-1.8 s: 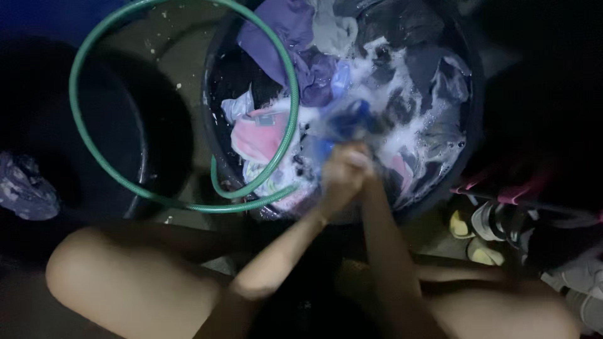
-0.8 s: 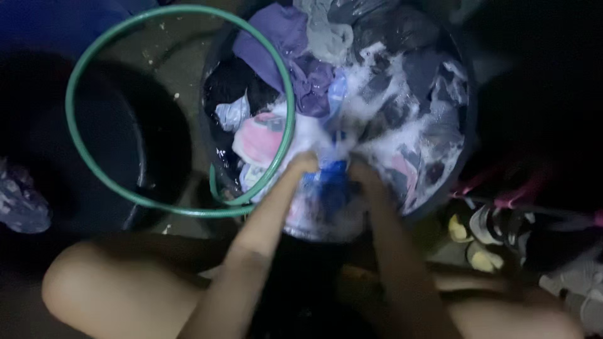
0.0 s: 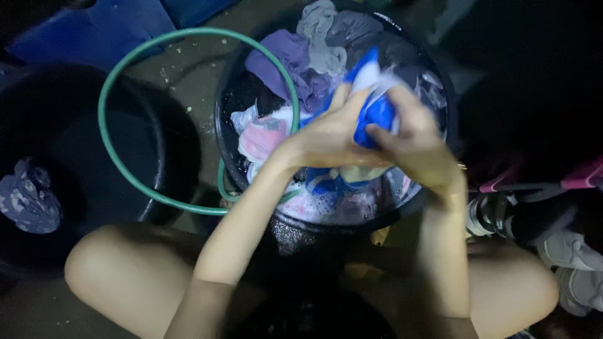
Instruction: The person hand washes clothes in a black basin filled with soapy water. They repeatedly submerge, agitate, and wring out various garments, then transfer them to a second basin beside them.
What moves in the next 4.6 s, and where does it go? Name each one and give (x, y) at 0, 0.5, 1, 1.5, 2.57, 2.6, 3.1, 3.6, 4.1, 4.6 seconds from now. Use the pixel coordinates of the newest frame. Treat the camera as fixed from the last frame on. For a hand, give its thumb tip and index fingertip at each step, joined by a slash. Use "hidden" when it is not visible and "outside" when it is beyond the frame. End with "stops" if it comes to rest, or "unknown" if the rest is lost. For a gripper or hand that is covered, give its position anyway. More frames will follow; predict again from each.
blue garment with white trim: (372, 118) (324, 180) (368, 130) (365, 117) (355, 149) (353, 149) (341, 169) (360, 130) (360, 131) (331, 172)
left hand: (375, 162)/(370, 92) (337, 164)/(331, 147) (365, 111)/(373, 89) (314, 127)/(316, 121) (333, 161)/(338, 141) (320, 153)/(335, 140) (321, 147)/(349, 150) (323, 113)/(328, 105) (370, 186)/(390, 174) (351, 215)/(350, 213)
right hand: (375, 130)/(377, 94) (328, 169)/(328, 159) (321, 176)/(330, 149) (403, 103)/(394, 89) (396, 112)/(375, 108) (394, 111)/(373, 106) (338, 130)/(328, 120) (402, 125)/(396, 109) (351, 116)/(339, 116) (310, 147)/(304, 142)

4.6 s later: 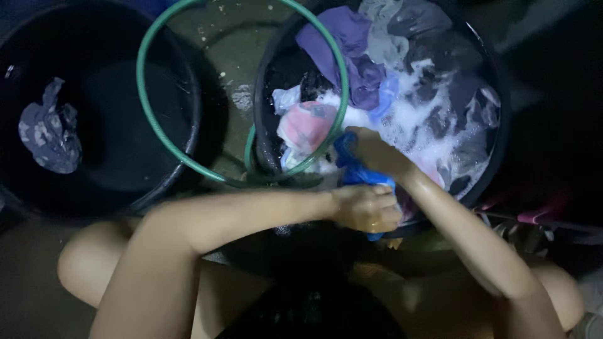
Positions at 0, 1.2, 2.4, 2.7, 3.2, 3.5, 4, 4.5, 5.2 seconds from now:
blue garment with white trim: (363, 174) (134, 139) stops
gray garment with white tag: hidden hidden (424, 160) (416, 141) (364, 184) (354, 183) (409, 145) (409, 166) (367, 142)
left hand: (382, 224)/(381, 222) (243, 120)/(240, 111) (381, 163)/(382, 132) (364, 117)/(359, 110) (351, 189)/(360, 187) (339, 193)/(346, 188) (334, 187)/(331, 161) (312, 179)/(305, 174) (361, 122)/(364, 111)
right hand: (348, 145)/(342, 139) (251, 135)/(246, 129) (492, 144)/(482, 154) (490, 144)/(479, 145) (385, 167)/(383, 163) (367, 163)/(368, 160) (483, 129)/(493, 121) (510, 134)/(519, 130) (392, 145)/(394, 119)

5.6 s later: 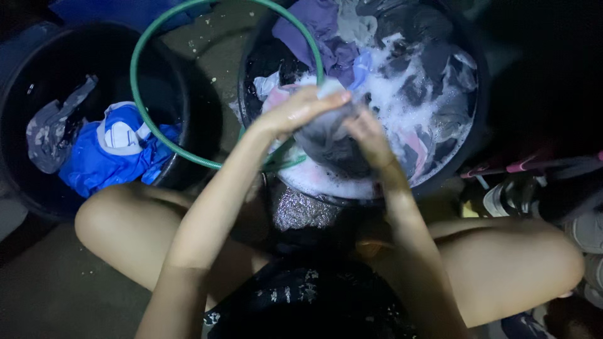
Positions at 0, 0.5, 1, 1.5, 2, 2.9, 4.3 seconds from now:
gray garment with white tag: (332, 134) (369, 92) (383, 131) (361, 132) (389, 121) (362, 110) (369, 113)
left hand: (344, 106)/(343, 113) (351, 51)/(345, 38) (351, 141)/(347, 143) (351, 139)/(337, 144) (335, 132)/(330, 122) (359, 49)/(356, 44) (343, 103)/(347, 86)
right hand: (347, 122)/(346, 108) (413, 100)/(425, 85) (439, 113)/(451, 104) (352, 147)/(346, 142) (443, 106)/(447, 98) (369, 135)/(385, 118) (377, 120)/(390, 108)

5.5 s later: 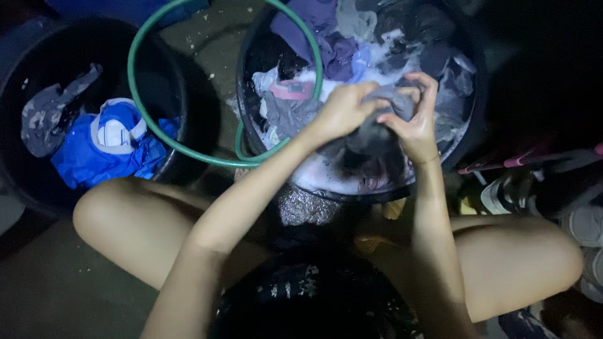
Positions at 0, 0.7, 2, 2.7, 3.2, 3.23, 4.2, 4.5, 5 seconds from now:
gray garment with white tag: (377, 122) (351, 120) (379, 127) (355, 129) (355, 146) (363, 144) (348, 160) (349, 133) (353, 113)
left hand: (382, 108)/(382, 90) (316, 107)/(320, 83) (337, 114)/(342, 100) (333, 140)/(338, 134) (341, 154)/(341, 147) (342, 154)/(342, 146) (338, 151)/(339, 144) (373, 146)/(372, 141) (306, 100)/(311, 87)
right hand: (369, 121)/(391, 89) (391, 103)/(391, 91) (425, 127)/(422, 138) (380, 153)/(388, 126) (359, 164)/(364, 153) (359, 162)/(363, 152) (360, 161)/(363, 156) (357, 137)/(354, 138) (399, 125)/(403, 110)

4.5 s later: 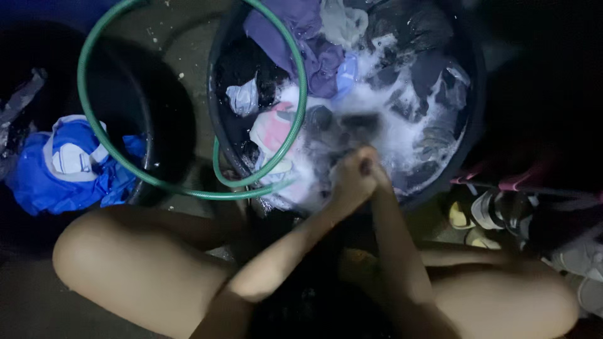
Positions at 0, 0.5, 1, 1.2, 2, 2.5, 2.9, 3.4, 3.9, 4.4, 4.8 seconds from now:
gray garment with white tag: (344, 146) (349, 129) (345, 141) (341, 153) (488, 118) (369, 144) (349, 150) (369, 132) (343, 157) (367, 122) (398, 119)
left hand: (370, 164)/(369, 158) (297, 117)/(303, 101) (331, 143)/(330, 125) (329, 147)/(325, 141) (379, 147)/outside (354, 141)/(358, 121) (356, 139)/(344, 125) (336, 121)/(322, 113) (340, 155)/(340, 137) (386, 124)/(388, 114) (427, 123)/(446, 103)
right hand: (352, 149)/(348, 148) (398, 142)/(404, 126) (352, 147)/(359, 140) (361, 148)/(369, 138) outside (373, 163)/(360, 139) (357, 151)/(356, 143) (405, 134)/(410, 129) (346, 152)/(350, 145) (363, 121)/(366, 111) (377, 132)/(383, 104)

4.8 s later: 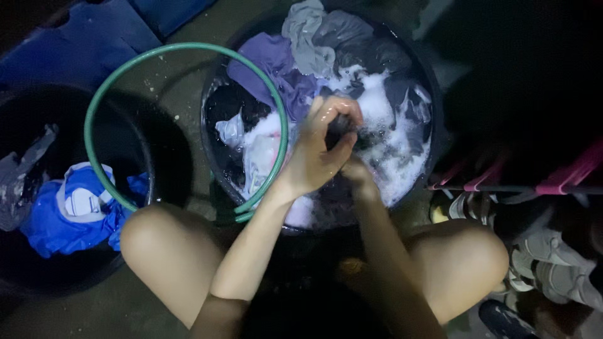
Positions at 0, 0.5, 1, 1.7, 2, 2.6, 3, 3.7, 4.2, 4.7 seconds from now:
gray garment with white tag: (341, 134) (314, 145) (326, 172) (333, 147) (326, 171) (337, 135) (323, 164) (335, 136) (330, 145) (350, 137)
left hand: (349, 136)/(355, 120) (273, 126)/(260, 116) (329, 168)/(320, 159) (311, 151)/(311, 142) (326, 164)/(322, 159) (308, 109)/(303, 117) (318, 162)/(315, 151) (305, 127)/(303, 124) (314, 161)/(319, 147) (344, 147)/(345, 116)
right hand: (334, 145)/(337, 120) (356, 166)/(356, 150) (334, 177)/(342, 172) (335, 155)/(352, 144) (323, 175)/(330, 166) (352, 134)/(354, 130) (328, 173)/(333, 168) (358, 150)/(356, 145) (337, 168)/(341, 146) (356, 143)/(353, 120)

